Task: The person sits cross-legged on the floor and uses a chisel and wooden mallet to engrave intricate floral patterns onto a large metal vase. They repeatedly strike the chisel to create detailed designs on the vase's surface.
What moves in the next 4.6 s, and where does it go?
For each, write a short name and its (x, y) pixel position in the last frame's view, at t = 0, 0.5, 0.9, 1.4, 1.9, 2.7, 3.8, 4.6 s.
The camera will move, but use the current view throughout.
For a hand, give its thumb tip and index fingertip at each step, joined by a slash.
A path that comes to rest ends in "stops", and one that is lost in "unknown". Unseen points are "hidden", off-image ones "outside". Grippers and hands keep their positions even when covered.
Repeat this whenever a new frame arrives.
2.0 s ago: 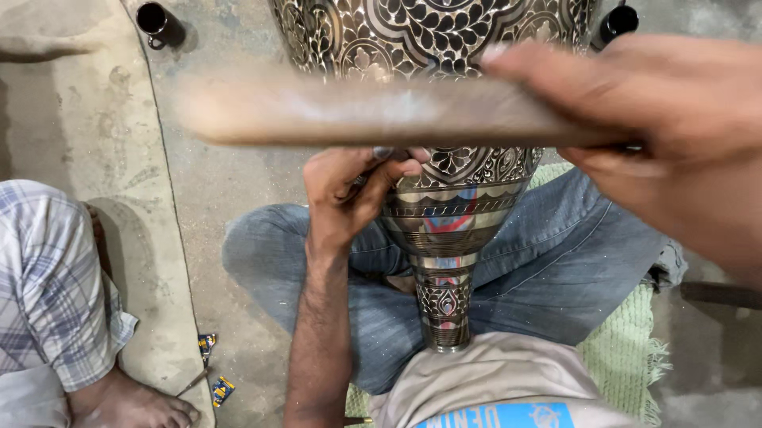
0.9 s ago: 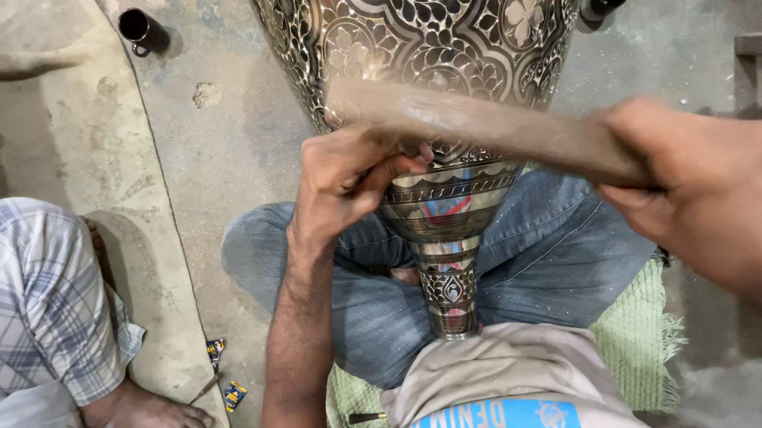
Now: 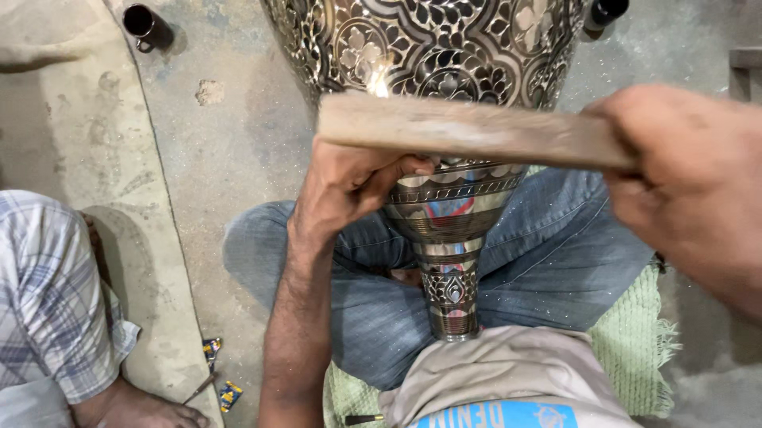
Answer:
wooden mallet stick: (488, 131) (487, 139) (496, 110) (562, 40) (496, 67) (255, 141) (389, 143) (483, 54)
metal chisel: hidden hidden (425, 144) (417, 141) (345, 148) (369, 178) hidden (394, 147)
left hand: (393, 155)/(418, 154) (396, 166)/(407, 138) (408, 159)/(432, 135) (424, 154)/(427, 125) (381, 151)/(366, 130) (399, 170)/(379, 163) (392, 179)/(389, 183) (412, 149)/(402, 116)
right hand: (604, 162)/(598, 123) (611, 152)/(591, 119) (614, 134)/(612, 89) (624, 100)/(627, 61) (598, 108)/(593, 57) (439, 81)/(423, 55) (493, 82)/(497, 62) (608, 26)/(588, 5)

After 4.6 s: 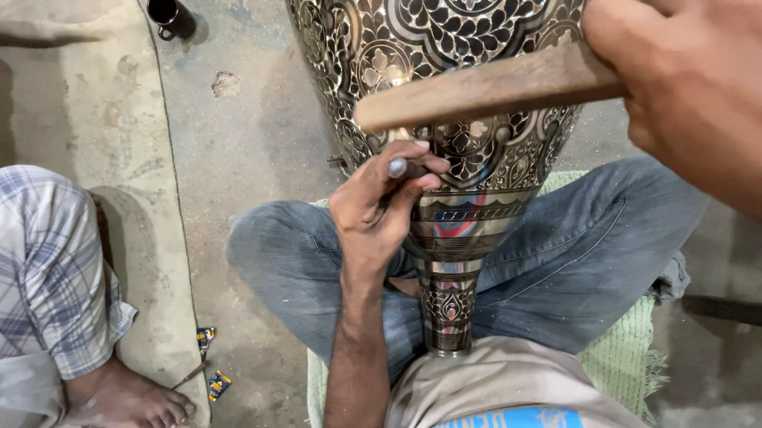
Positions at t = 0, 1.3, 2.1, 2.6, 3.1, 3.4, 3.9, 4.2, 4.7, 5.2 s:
wooden mallet stick: (506, 87) (339, 154) (411, 165) (427, 158) (521, 86) (602, 144) (655, 176) (572, 193) (548, 195) (528, 199)
metal chisel: (410, 169) (396, 187) hidden hidden (329, 144) (466, 171) (481, 186) hidden hidden hidden
left hand: (427, 171)/(421, 141) (419, 184)/(404, 163) (409, 194)/(392, 172) (405, 195)/(396, 177) (373, 158)/(347, 128) (458, 187)/(485, 160) (450, 199)/(492, 162) (431, 192)/(477, 173) (426, 196)/(461, 191) (431, 202)/(473, 185)
right hand: (631, 75)/(613, 54) (531, 123)/(518, 95) (571, 130)/(543, 91) (575, 124)/(546, 80) (619, 142)/(620, 99) (622, 238)/(647, 155) (620, 252)/(655, 174) (627, 236)/(643, 177) (643, 236)/(623, 172) (637, 231)/(610, 177)

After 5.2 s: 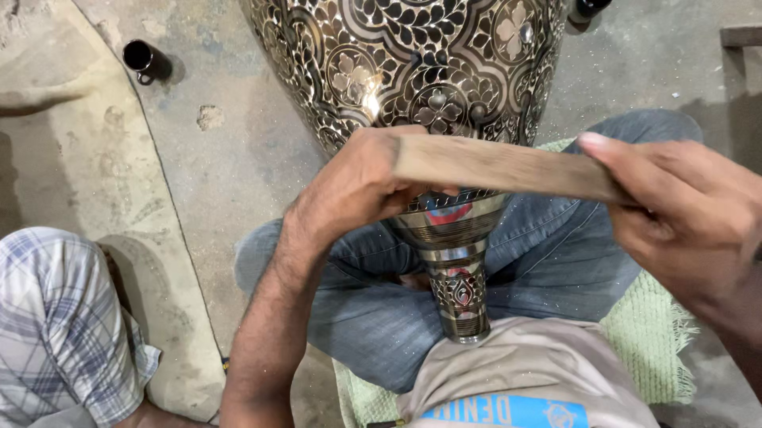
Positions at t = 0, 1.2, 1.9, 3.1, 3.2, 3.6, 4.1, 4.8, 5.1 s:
wooden mallet stick: (518, 169) (561, 11) (512, 49) (465, 85) (453, 67) (479, 7) (442, 19) (435, 53) (447, 55)
metal chisel: hidden (397, 85) (410, 96) hidden hidden (398, 71) (413, 83) hidden hidden
left hand: (425, 190)/(462, 165) (398, 106)/(399, 53) (383, 115)/(401, 90) (381, 122)/(388, 94) (380, 112)/(393, 89) (400, 98)/(405, 50) (387, 113)/(405, 68) (372, 116)/(386, 69) (380, 113)/(395, 84)
right hand: (631, 181)/(593, 132) (630, 62)/outside (616, 95)/(571, 18) (602, 62)/(507, 2) (606, 49)/outside (602, 42)/outside (570, 46)/outside (563, 37)/outside (584, 40)/outside

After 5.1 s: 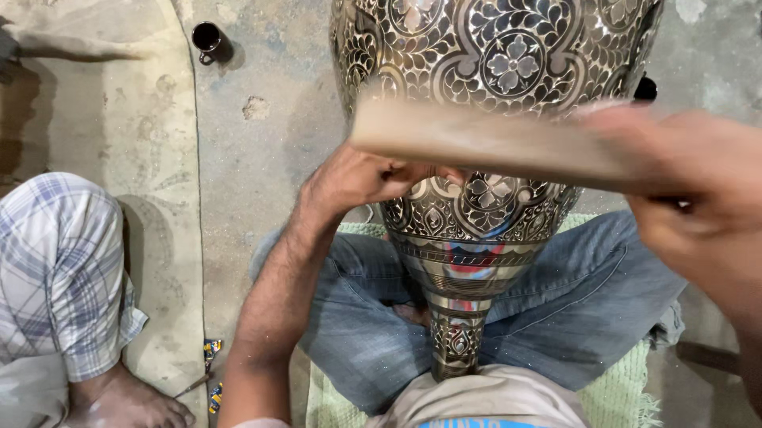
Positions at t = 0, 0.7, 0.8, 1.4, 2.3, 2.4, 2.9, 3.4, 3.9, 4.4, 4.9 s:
wooden mallet stick: (512, 145) (543, 125) (567, 102) (573, 111) (518, 83) (540, 97) (544, 74) (513, 105) (510, 106) (524, 97) (527, 79)
metal chisel: hidden (471, 149) (465, 149) (452, 136) (432, 148) (438, 156) (441, 141) (451, 153) (448, 154) (451, 147) (458, 135)
left hand: (432, 167)/(453, 148) (444, 170)/(472, 142) (452, 172)/(473, 136) (443, 149)/(455, 112) (442, 164)/(445, 146) (444, 160)/(447, 143) (452, 152)/(455, 131) (445, 157)/(454, 133) (446, 164)/(454, 146) (452, 153)/(459, 135) (455, 141)/(471, 112)
right hand: (636, 169)/(597, 115) (649, 162)/(619, 90) (659, 155)/(626, 80) (642, 181)/(657, 100) (649, 91)/(630, 50) (671, 89)/(649, 54) (650, 101)/(632, 65) (640, 107)/(627, 65) (648, 100)/(630, 54) (664, 100)/(654, 80) (664, 102)/(648, 72)

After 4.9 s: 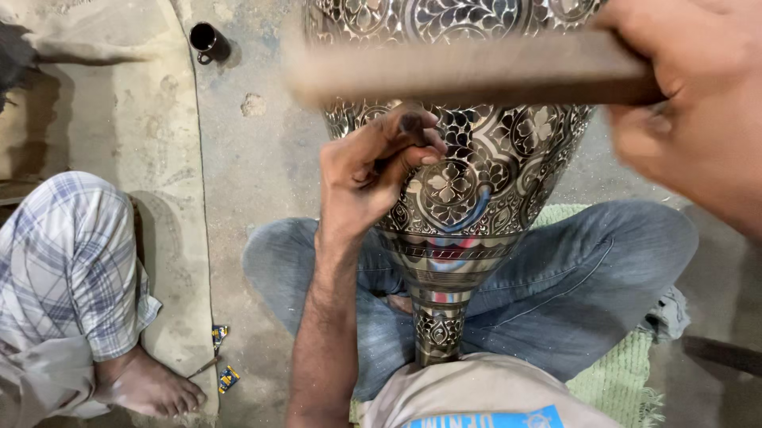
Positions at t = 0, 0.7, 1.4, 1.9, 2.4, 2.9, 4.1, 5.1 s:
wooden mallet stick: (488, 71) (503, 63) (533, 55) (550, 61) (581, 127) (547, 114) (575, 86) (674, 135)
metal chisel: (418, 131) (421, 131) (422, 123) (402, 106) (458, 133) (461, 130) (467, 127) (491, 131)
left hand: (417, 137)/(428, 108) (421, 142)/(428, 124) (429, 142)/(438, 113) (427, 135)/(421, 92) (440, 151)/(463, 108) (432, 147)/(461, 112) (453, 150)/(474, 109) (473, 154)/(495, 116)
right hand: (627, 91)/(607, 60) (607, 77)/(585, 40) (650, 80)/(630, 34) (638, 115)/(634, 78) (612, 216)/(638, 184) (623, 177)/(633, 164) (642, 152)/(651, 136) (616, 204)/(634, 132)

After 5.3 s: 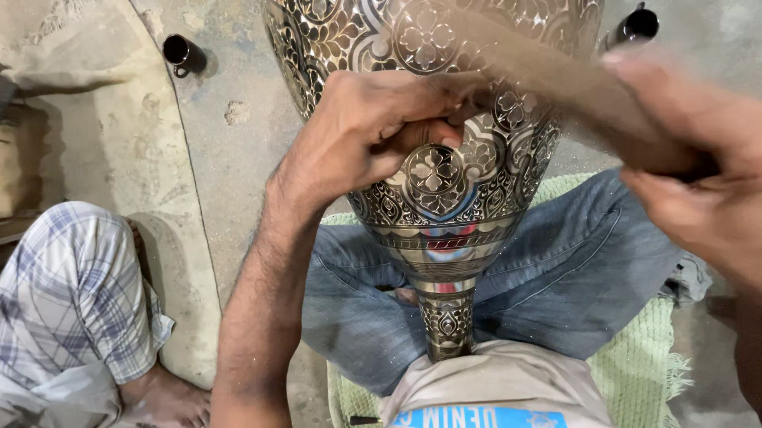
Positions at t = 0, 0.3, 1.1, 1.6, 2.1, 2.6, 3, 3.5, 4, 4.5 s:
wooden mallet stick: (571, 89) (683, 71) (503, 87) (688, 70) (695, 76) (703, 156) (647, 40) outside (480, 27) (470, 38)
metal chisel: (472, 103) (472, 109) (458, 123) (493, 105) (359, 34) (299, 84) (391, 87) (403, 100) (403, 107) hidden
left hand: (453, 132)/(471, 83) (454, 137)/(477, 89) (413, 132)/(467, 98) (439, 124)/(500, 75) (381, 76)/(378, 42) (325, 111)/(300, 67) (412, 97)/(390, 56) (424, 108)/(401, 69) (416, 108)/(406, 84) (419, 110)/(412, 89)
right hand: (623, 158)/(631, 95) (619, 148)/(624, 73) (618, 143)/(593, 68) (604, 125)/(616, 96) (666, 145)/(710, 91) (621, 242)/(635, 227) (664, 146)/(679, 115) outside outside outside

